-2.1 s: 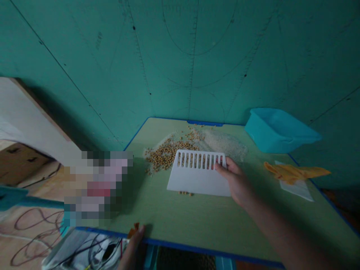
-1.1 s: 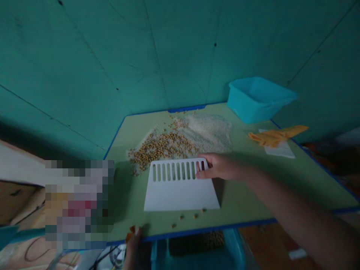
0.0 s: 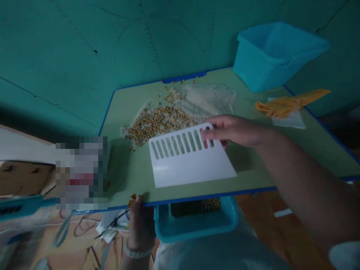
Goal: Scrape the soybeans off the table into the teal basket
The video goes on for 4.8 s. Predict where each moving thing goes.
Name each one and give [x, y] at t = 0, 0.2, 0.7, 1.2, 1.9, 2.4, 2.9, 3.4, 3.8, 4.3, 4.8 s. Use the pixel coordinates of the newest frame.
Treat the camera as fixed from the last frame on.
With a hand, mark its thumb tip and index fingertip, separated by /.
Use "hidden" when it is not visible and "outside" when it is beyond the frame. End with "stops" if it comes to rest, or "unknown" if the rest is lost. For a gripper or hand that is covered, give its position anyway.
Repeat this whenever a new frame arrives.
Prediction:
white slotted plastic scraper: [190, 156] [194, 101] [196, 104] [192, 117] [190, 117] [189, 122] [188, 124] [186, 128] [184, 130] [184, 134] [181, 140]
small bunch of soybeans: hidden hidden hidden hidden hidden hidden [170, 150] [169, 153] [169, 155] [168, 158] [171, 166]
left hand: [142, 195]/[146, 192] [146, 197]/[153, 187] [147, 196]/[146, 186] [147, 196]/[146, 196] [145, 196]/[150, 189] [145, 195]/[151, 189] [145, 194]/[149, 191] [145, 196]/[150, 189] [145, 196]/[150, 189] [144, 195]/[146, 193] [146, 195]/[150, 190]
right hand: [202, 136]/[202, 139] [219, 92]/[217, 97] [220, 95]/[218, 98] [213, 100]/[212, 106] [209, 100]/[210, 107] [207, 103]/[208, 111] [205, 105]/[205, 113] [203, 108]/[203, 115] [201, 111]/[202, 119] [199, 114]/[200, 122] [196, 118]/[198, 126]

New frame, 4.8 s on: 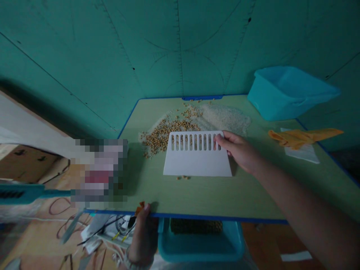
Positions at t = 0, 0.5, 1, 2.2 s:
white slotted plastic scraper: [197, 154] [193, 159] [195, 173] [203, 192]
small bunch of soybeans: [184, 178] [184, 182] [180, 199] hidden
right hand: [214, 136]/[214, 143] [210, 142]/[211, 148] [208, 157]/[212, 160] [221, 177]/[223, 177]

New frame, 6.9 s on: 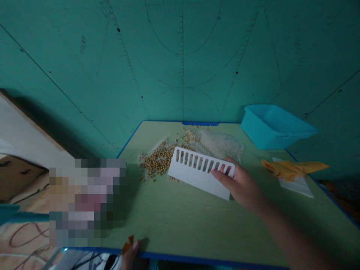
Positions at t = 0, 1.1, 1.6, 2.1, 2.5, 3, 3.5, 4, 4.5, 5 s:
white slotted plastic scraper: [201, 173] [198, 178] [195, 182] [191, 186] [190, 186] [189, 187] [188, 188] [188, 186] [188, 201] [182, 218]
teal basket with beans: [188, 265] [188, 265] [188, 265] [188, 265] outside outside outside outside outside outside
small bunch of soybeans: [174, 179] [172, 190] [169, 194] [167, 198] [167, 200] [168, 202] [174, 212] [176, 207] [177, 226] [176, 255]
left hand: [137, 235]/[130, 239] [144, 241]/[143, 237] [145, 236]/[144, 231] unknown
right hand: [213, 172]/[216, 174] [210, 177]/[218, 180] [207, 180]/[211, 181] [205, 187]/[208, 185] [204, 187]/[199, 179] [203, 186]/[197, 179] [204, 188]/[197, 181] [202, 187]/[200, 181] [202, 205]/[201, 200] [202, 225]/[191, 213]

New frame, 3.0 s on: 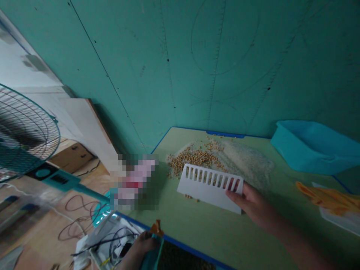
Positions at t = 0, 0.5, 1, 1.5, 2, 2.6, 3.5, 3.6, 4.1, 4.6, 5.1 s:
white slotted plastic scraper: [211, 188] [210, 189] [210, 187] [209, 201] [203, 213] [204, 220] [204, 227] [205, 227] [231, 163] [230, 168] [226, 171]
teal basket with beans: [180, 259] [191, 268] [187, 262] [191, 266] [198, 263] [202, 260] [208, 256] [207, 255] [199, 252] [194, 252] [191, 255]
small bunch of soybeans: [191, 197] [195, 207] [197, 204] [197, 220] [195, 242] [193, 242] hidden hidden hidden hidden hidden
left hand: [158, 232]/[153, 231] [156, 223]/[159, 221] [159, 218]/[160, 219] [159, 217]/[161, 218] [160, 218]/[160, 219] [159, 220]/[163, 219] [160, 218]/[164, 218] [160, 218]/[164, 219] [158, 219]/[161, 219] stops
right hand: [225, 190]/[219, 184] [226, 191]/[219, 185] [224, 190]/[221, 186] [223, 207]/[221, 203] [222, 224]/[211, 212] [224, 230]/[212, 221] [227, 236]/[219, 234] [226, 235]/[219, 233] [247, 167]/[244, 160] [245, 168]/[244, 163] [241, 170]/[241, 165]

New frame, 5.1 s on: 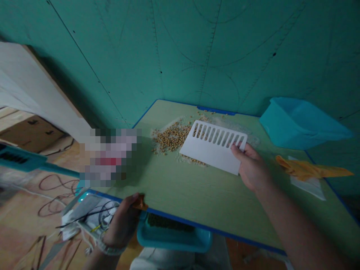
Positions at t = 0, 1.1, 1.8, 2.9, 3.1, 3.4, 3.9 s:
white slotted plastic scraper: [214, 146] [208, 151] [209, 151] [200, 159] [199, 160] [197, 161] [193, 164]
small bunch of soybeans: [193, 161] [187, 166] [186, 166] [184, 178] [184, 179] [183, 181] [182, 186]
right hand: [230, 145]/[229, 140] [226, 148]/[224, 144] [226, 149]/[224, 145] [218, 155]/[215, 149] [217, 156]/[213, 150] [215, 157]/[211, 153] [212, 161]/[207, 157]

